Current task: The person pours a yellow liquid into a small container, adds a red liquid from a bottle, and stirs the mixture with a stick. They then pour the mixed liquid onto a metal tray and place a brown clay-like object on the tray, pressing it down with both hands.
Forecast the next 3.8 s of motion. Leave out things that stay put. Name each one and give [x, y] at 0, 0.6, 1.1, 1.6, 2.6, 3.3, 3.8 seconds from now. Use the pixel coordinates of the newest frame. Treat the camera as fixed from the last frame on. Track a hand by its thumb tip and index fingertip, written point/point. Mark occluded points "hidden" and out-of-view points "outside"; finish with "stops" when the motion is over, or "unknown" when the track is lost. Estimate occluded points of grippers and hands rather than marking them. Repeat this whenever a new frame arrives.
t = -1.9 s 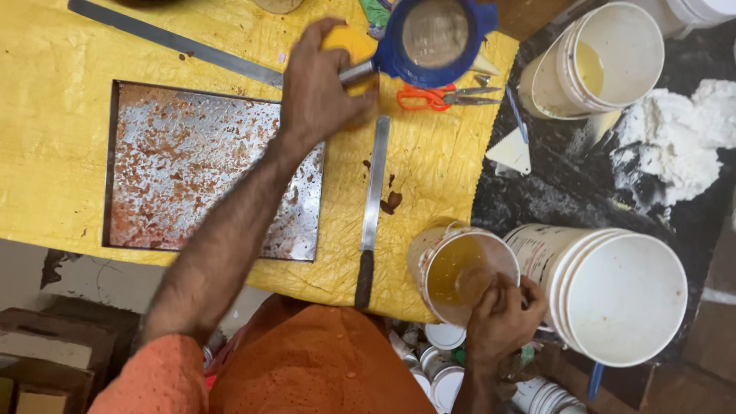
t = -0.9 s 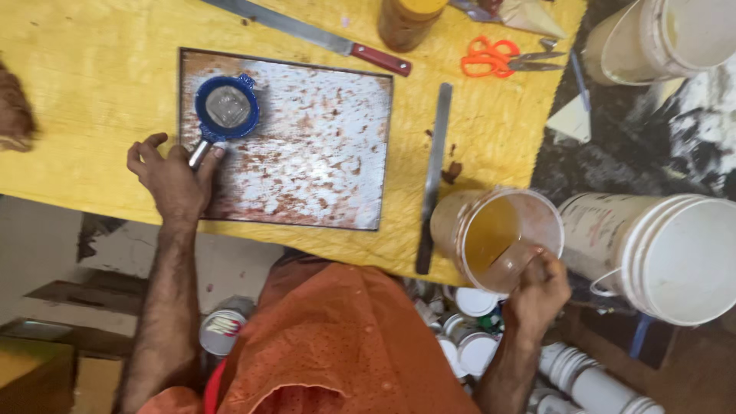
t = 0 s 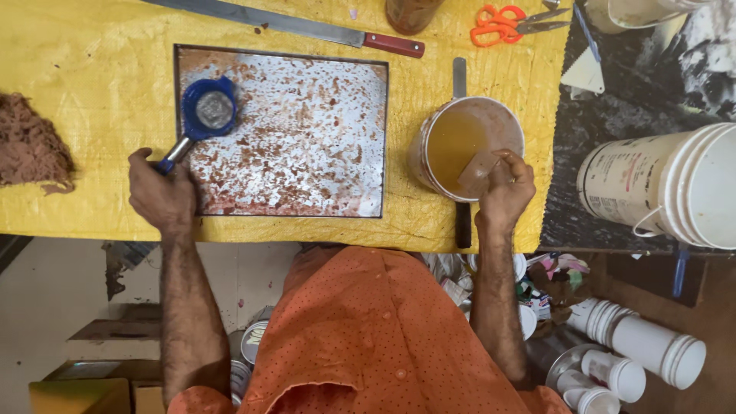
small white bucket of yellow liquid: [467, 149] [484, 142] [485, 150] stops
small clear plastic cup: [481, 171] [481, 154] [475, 150] stops
clear jar with orange-brown contents: [411, 13] [411, 13] [407, 22] [336, 181] [344, 219] [336, 211] [373, 195]
yellow jar lid: outside outside [423, 2] [352, 174] [364, 213] [560, 181] [542, 214]
left hand: [187, 162]/[151, 153] [417, 67]/outside [438, 43]/outside [359, 198]/[339, 149] [364, 245]/[362, 189] [371, 244]/[348, 183] [401, 216]/[366, 166]
right hand: [496, 166]/[496, 153] [499, 149]/[510, 130] [521, 194]/[527, 177] [341, 215]/[337, 153] [372, 270]/[350, 225] [534, 211]/[570, 160] [568, 184]/[585, 168]

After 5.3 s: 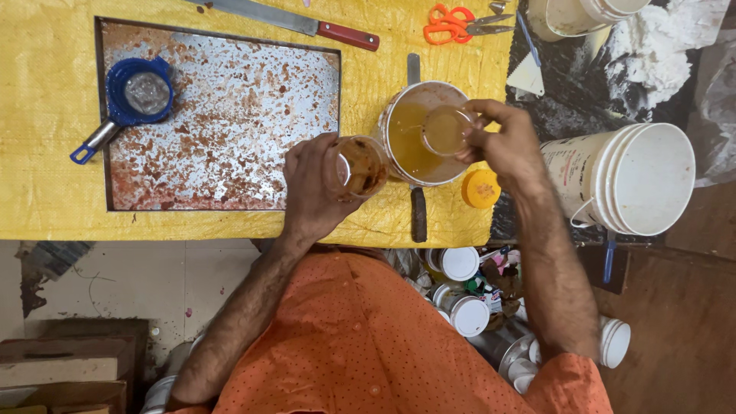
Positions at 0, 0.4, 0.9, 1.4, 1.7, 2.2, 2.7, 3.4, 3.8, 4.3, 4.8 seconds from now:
small clear plastic cup: [447, 130] [426, 136] [453, 124] [446, 115] [439, 121] [428, 130] [437, 140] [411, 153] [424, 139] [435, 127] [429, 146]
clear jar with orange-brown contents: [354, 168] [361, 165] [363, 164] [358, 160] [353, 159] [352, 164] [372, 168] [374, 173] [367, 170] [357, 169] [356, 170]
left hand: [371, 201]/[339, 141] [379, 193]/[342, 132] [378, 197]/[341, 133] [383, 188]/[339, 130] [368, 187]/[328, 130] [368, 193]/[332, 137] [383, 199]/[350, 138] [394, 200]/[353, 140] [384, 196]/[347, 141] [369, 197]/[334, 141] [373, 198]/[335, 141]
right hand: [468, 132]/[463, 107] [459, 134]/[456, 110] [481, 150]/[481, 143] [461, 118]/[462, 96] [421, 150]/[403, 138] [454, 134]/[442, 107] [470, 140]/[466, 114] [452, 156]/[451, 144] [445, 130]/[438, 115] [456, 132]/[451, 106] [462, 147]/[464, 121]

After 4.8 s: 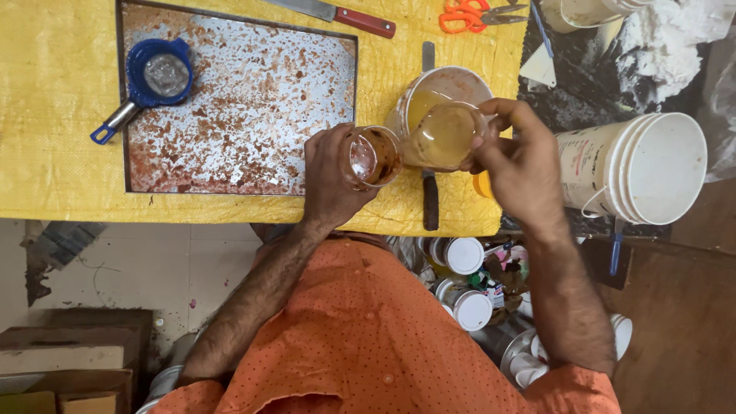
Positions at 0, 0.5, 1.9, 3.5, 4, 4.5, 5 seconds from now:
small clear plastic cup: [450, 135] [424, 117] [473, 115] [436, 156] [414, 145] [417, 140] [418, 139]
clear jar with orange-brown contents: [370, 158] [348, 151] [387, 168] [380, 155] stops
white plastic tub with stained rim: hidden hidden hidden hidden [377, 36] [389, 65] [388, 64]
left hand: [384, 188]/[350, 128] [356, 178]/[316, 122] [397, 192]/[393, 129] unknown
right hand: [479, 139]/[482, 113] [442, 147]/[440, 148] [496, 113]/[502, 115] [454, 160]/[463, 162] [431, 151]/[436, 142] [436, 145]/[440, 136] [437, 145]/[443, 135]

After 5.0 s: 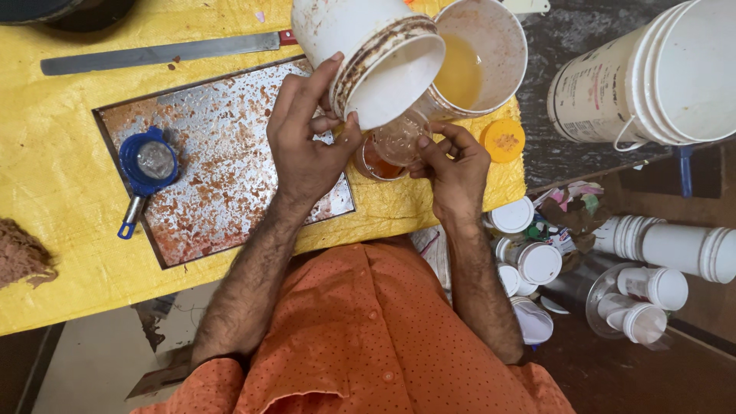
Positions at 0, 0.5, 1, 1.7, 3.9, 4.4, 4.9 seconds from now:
small clear plastic cup: [400, 138] [450, 123] [438, 145] [496, 31] [507, 31] [507, 29] [517, 18]
white plastic tub with stained rim: [368, 55] [324, 20] outside outside stops
left hand: [353, 112]/[337, 62] [291, 25]/outside unknown
right hand: [422, 139]/[427, 124] [473, 128]/[488, 112] [452, 171]/[453, 167] [493, 61]/[504, 54] [519, 44]/[531, 37] [525, 36]/[539, 29] [524, 38]/[530, 41]

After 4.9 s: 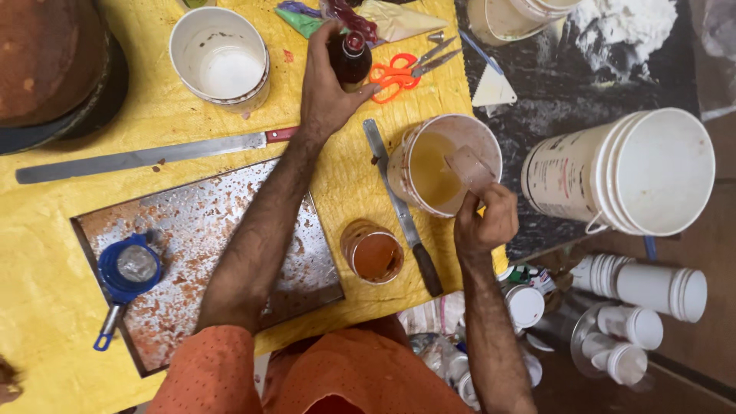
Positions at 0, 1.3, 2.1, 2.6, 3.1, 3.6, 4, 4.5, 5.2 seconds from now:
small clear plastic cup: [470, 168] [457, 151] [455, 151] [458, 152] [456, 175] [457, 181] [450, 183] stops
clear jar with orange-brown contents: [371, 252] [371, 252] [371, 252] [371, 252] [371, 252] [371, 252] [371, 252] [396, 252] [399, 256]
dark bottle of red liquid: [350, 60] [307, 269] [322, 270] [333, 267] [332, 102] [331, 88] [332, 129] stops
palette knife with dark handle: [401, 208] [401, 208] [401, 208] [401, 208] [401, 208] [401, 208] [403, 216] [415, 240] [511, 263]
left hand: [375, 87]/[335, 29] [345, 267]/[356, 259] [355, 270]/[364, 262] [348, 272]/[372, 252] [360, 123]/[324, 75] [344, 107]/[303, 69] [369, 288]/[331, 231] [407, 279]/[377, 235] [405, 277]/[378, 243]
right hand: [479, 182]/[483, 189] [478, 170]/[491, 175] [477, 171]/[489, 176] [482, 173]/[494, 176] [477, 178]/[485, 179] [466, 181]/[477, 181] [431, 260]/[440, 241] [442, 295]/[441, 288] [604, 333]/[564, 303]

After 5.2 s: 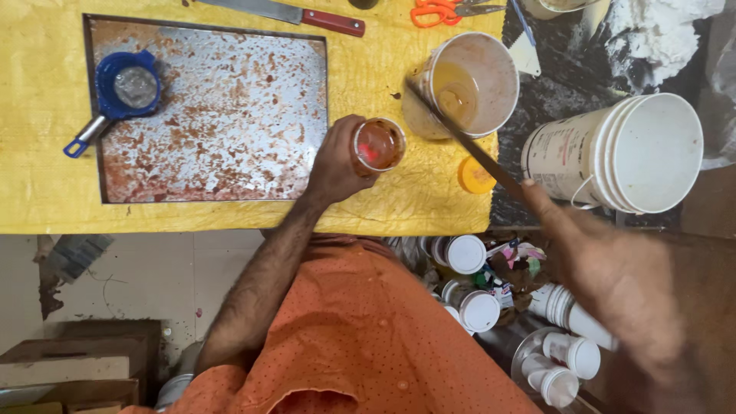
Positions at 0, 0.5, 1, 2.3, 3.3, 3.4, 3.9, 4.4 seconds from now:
palette knife with dark handle: [489, 163] [455, 124] [451, 118] [452, 109] [449, 101] [459, 126] [469, 99] [455, 113]
right hand: [559, 231]/[532, 190] [423, 139]/[416, 128] [421, 138]/[418, 122] [426, 143]/[423, 124] [417, 122]/[408, 112] [427, 146]/[405, 133] [443, 180]/[439, 174] [410, 125]/[415, 125]

